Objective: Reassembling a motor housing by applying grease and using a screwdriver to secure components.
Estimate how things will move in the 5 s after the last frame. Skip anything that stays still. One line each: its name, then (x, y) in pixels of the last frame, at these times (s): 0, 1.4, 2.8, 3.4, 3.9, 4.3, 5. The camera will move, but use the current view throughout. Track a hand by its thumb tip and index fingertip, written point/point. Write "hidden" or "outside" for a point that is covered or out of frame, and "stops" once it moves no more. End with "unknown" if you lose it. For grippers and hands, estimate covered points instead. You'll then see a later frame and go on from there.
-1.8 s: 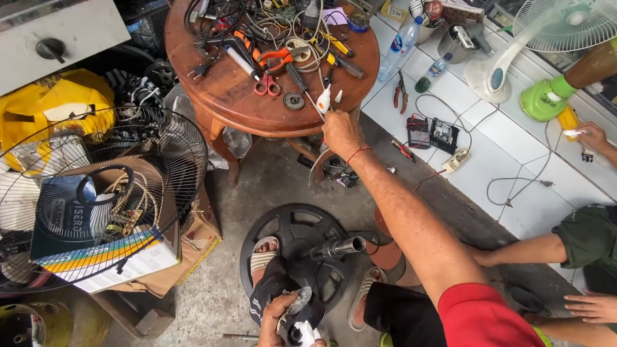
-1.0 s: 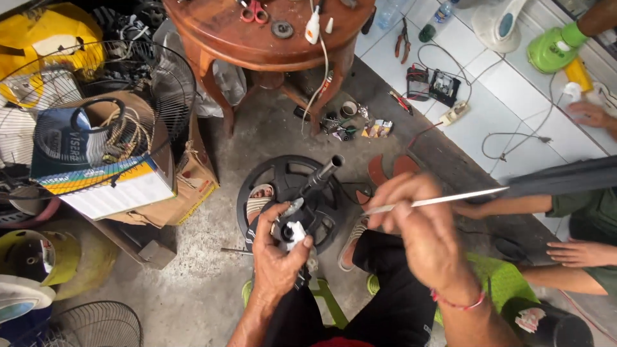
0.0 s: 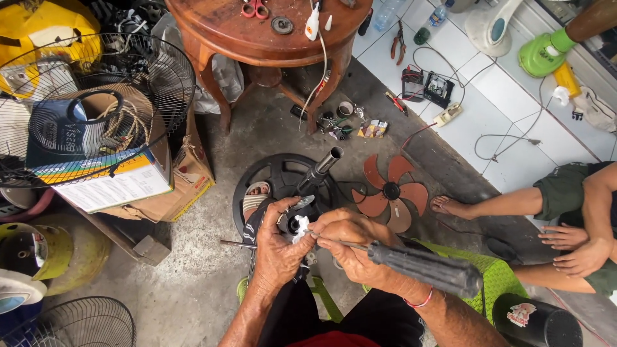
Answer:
long screwdriver with dark grey handle: (395, 257) (408, 256) (408, 274) (393, 262) (394, 272) (423, 276) (408, 272)
black fan motor housing with neck socket: (294, 224) (303, 227) stops
left hand: (316, 231)/(299, 201) (325, 240)/(310, 205) (321, 230)/(306, 204) (321, 234)/(306, 208) stops
right hand: (325, 242)/(320, 233) (334, 243)/(333, 237) (337, 241)/(338, 232) (327, 237)/(328, 231) (328, 242)/(325, 232) (338, 240)/(339, 236) (330, 243)/(335, 243)

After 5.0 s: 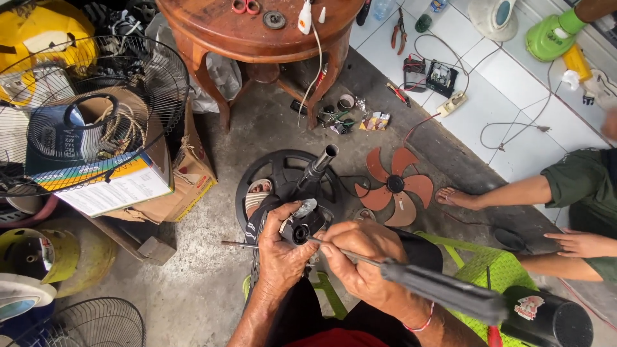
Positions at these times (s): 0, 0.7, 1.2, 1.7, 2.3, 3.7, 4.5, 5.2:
long screwdriver with dark grey handle: (405, 274) (493, 291) (294, 211) (298, 191) (335, 188) (282, 207) (391, 253) (391, 266)
black fan motor housing with neck socket: (301, 230) (287, 224) (280, 217) (281, 210) (284, 207) (283, 227) stops
crumpled white tissue: hidden hidden (296, 227) (298, 231) (306, 236) (285, 223) (299, 235) (295, 233)
left hand: (319, 237)/(298, 205) (306, 226)/(285, 200) (287, 227)/(280, 194) (287, 218)/(277, 194) (288, 216)/(279, 194) (286, 224)/(285, 209) (288, 234)/(290, 196) (290, 234)/(289, 199)
right hand: (324, 246)/(330, 246) (393, 242)/(376, 235) (290, 235)/(297, 227) (297, 224)/(296, 222) (328, 240)/(324, 243) (305, 234)/(287, 215) (328, 241)/(323, 234) (324, 246)/(323, 236)

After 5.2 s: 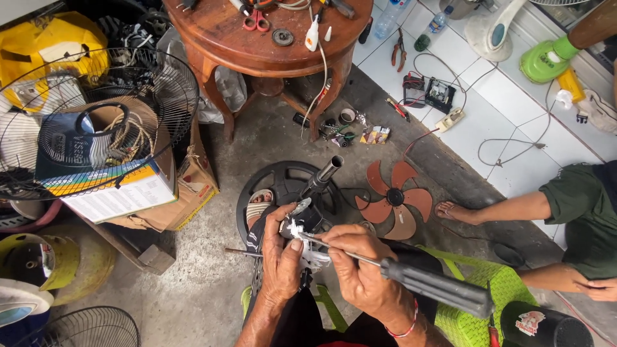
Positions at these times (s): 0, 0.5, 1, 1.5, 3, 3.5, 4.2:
long screwdriver with dark grey handle: (397, 272) (384, 281) (414, 261) (377, 275) (336, 205) (310, 203) (302, 223)
black fan motor housing with neck socket: (294, 231) (299, 229) (294, 230) (298, 234) (283, 215) (277, 215) (279, 222)
crumpled white tissue: (302, 239) (303, 233) (309, 252) (308, 257) (300, 235) (299, 233) (302, 245)
left hand: (298, 239)/(296, 206) (301, 240)/(295, 206) (290, 245)/(291, 206) (297, 248)/(295, 209) (287, 238)/(273, 199) (282, 224)/(271, 199) (288, 225)/(277, 204)
right hand: (332, 251)/(332, 242) (323, 254)/(323, 243) (344, 252)/(337, 244) (319, 260)/(313, 247) (320, 245)/(332, 242) (313, 227)/(313, 230) (304, 244)/(308, 251)

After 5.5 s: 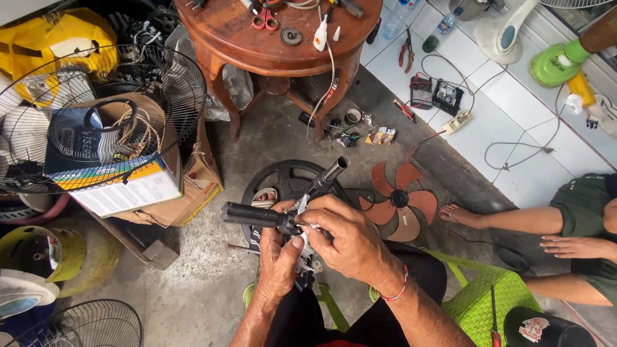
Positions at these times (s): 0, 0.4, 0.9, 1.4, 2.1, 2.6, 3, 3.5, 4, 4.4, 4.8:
long screwdriver with dark grey handle: (272, 220) (272, 225) (420, 212) (297, 205) (398, 268) (370, 271) (401, 274) (379, 271) (395, 269) (377, 274) (409, 276)
crumpled white tissue: (305, 227) (298, 216) (345, 245) (300, 233) (297, 230) (299, 234) (297, 234) (298, 237) (297, 228) stops
left hand: (298, 237)/(292, 203) (298, 234)/(297, 205) (296, 228)/(297, 206) (288, 229)/(300, 210) (296, 227)/(298, 209) (299, 233)/(299, 212) (286, 224)/(292, 209) (284, 226)/(297, 211) (297, 228)/(295, 210) (302, 231)/(298, 211) (297, 229)/(297, 211)
right hand: (307, 224)/(301, 218) (306, 228)/(304, 222) (383, 239)/(373, 249) (314, 217)/(313, 217) (346, 244)/(339, 239) (327, 250)/(318, 238) (350, 254)/(344, 246) (332, 249)/(328, 239) (345, 249)/(340, 240) (331, 253)/(326, 243) (354, 255)/(348, 244)

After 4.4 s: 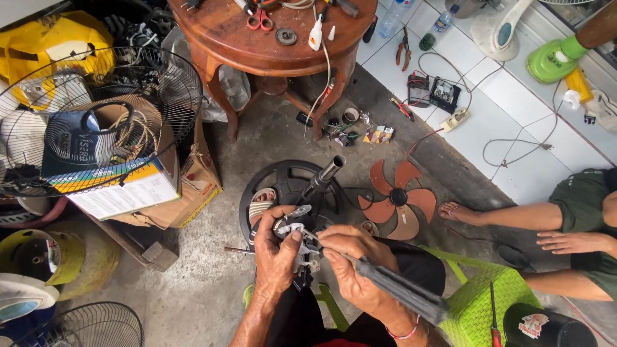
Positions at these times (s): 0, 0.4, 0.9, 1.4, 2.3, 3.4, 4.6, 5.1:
long screwdriver with dark grey handle: (374, 273) (405, 274) (385, 254) (377, 283) (377, 272) (357, 248) (372, 265) (372, 264)
black fan motor housing with neck socket: (290, 229) (289, 229) (290, 230) (289, 231) (288, 229) (298, 230) (300, 234) (301, 237)
crumpled white tissue: (294, 231) (298, 230) (296, 242) (295, 243) (288, 226) hidden (307, 235) (305, 237)
left hand: (299, 231)/(296, 211) (294, 229)/(294, 211) (295, 226)/(297, 214) (279, 225)/(293, 212) (301, 231)/(296, 212) (310, 239)/(310, 217) (310, 243)/(307, 215) (309, 247)/(307, 217)
right hand: (328, 253)/(322, 242) (350, 254)/(344, 244) (336, 246)/(328, 239) (331, 260)/(324, 249) (334, 252)/(327, 240) (320, 241)/(308, 234) (329, 250)/(322, 237) (330, 250)/(319, 238)

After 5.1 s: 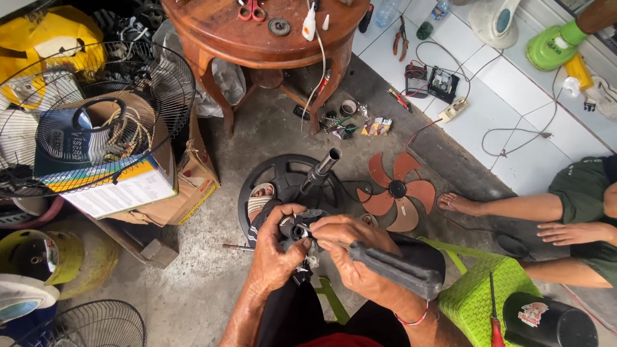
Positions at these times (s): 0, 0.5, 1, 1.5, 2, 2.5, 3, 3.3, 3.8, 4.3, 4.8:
long screwdriver with dark grey handle: (368, 256) (390, 259) (364, 265) (376, 257) (427, 276) (299, 220) (281, 234) (335, 195) (355, 224) (335, 205) (304, 210)
black fan motor housing with neck socket: (297, 230) (287, 224) (290, 226) (291, 227) (281, 217) (274, 214) (276, 210) (275, 211) (279, 215) (271, 207) (276, 217)
crumpled white tissue: (302, 230) (291, 223) (292, 225) (294, 227) (296, 230) (297, 232) (293, 222) (299, 223) (315, 252) (322, 240) (303, 230)
left hand: (306, 240)/(303, 211) (302, 233)/(293, 206) (300, 237)/(295, 209) (303, 237)/(297, 210) (294, 227)/(284, 204) (288, 221)/(276, 199) (283, 220)/(275, 197) (284, 220)/(272, 202) (288, 225)/(279, 201) (282, 218)/(271, 194) (298, 225)/(280, 201)
right hand: (326, 243)/(315, 231) (334, 243)/(334, 231) (315, 248)/(312, 234) (325, 242)/(323, 234) (353, 243)/(344, 232) (294, 237)/(304, 232) (301, 232)/(295, 224) (317, 220)/(312, 229) (350, 252)/(336, 253) (335, 237)/(334, 232) (301, 233)/(299, 227)

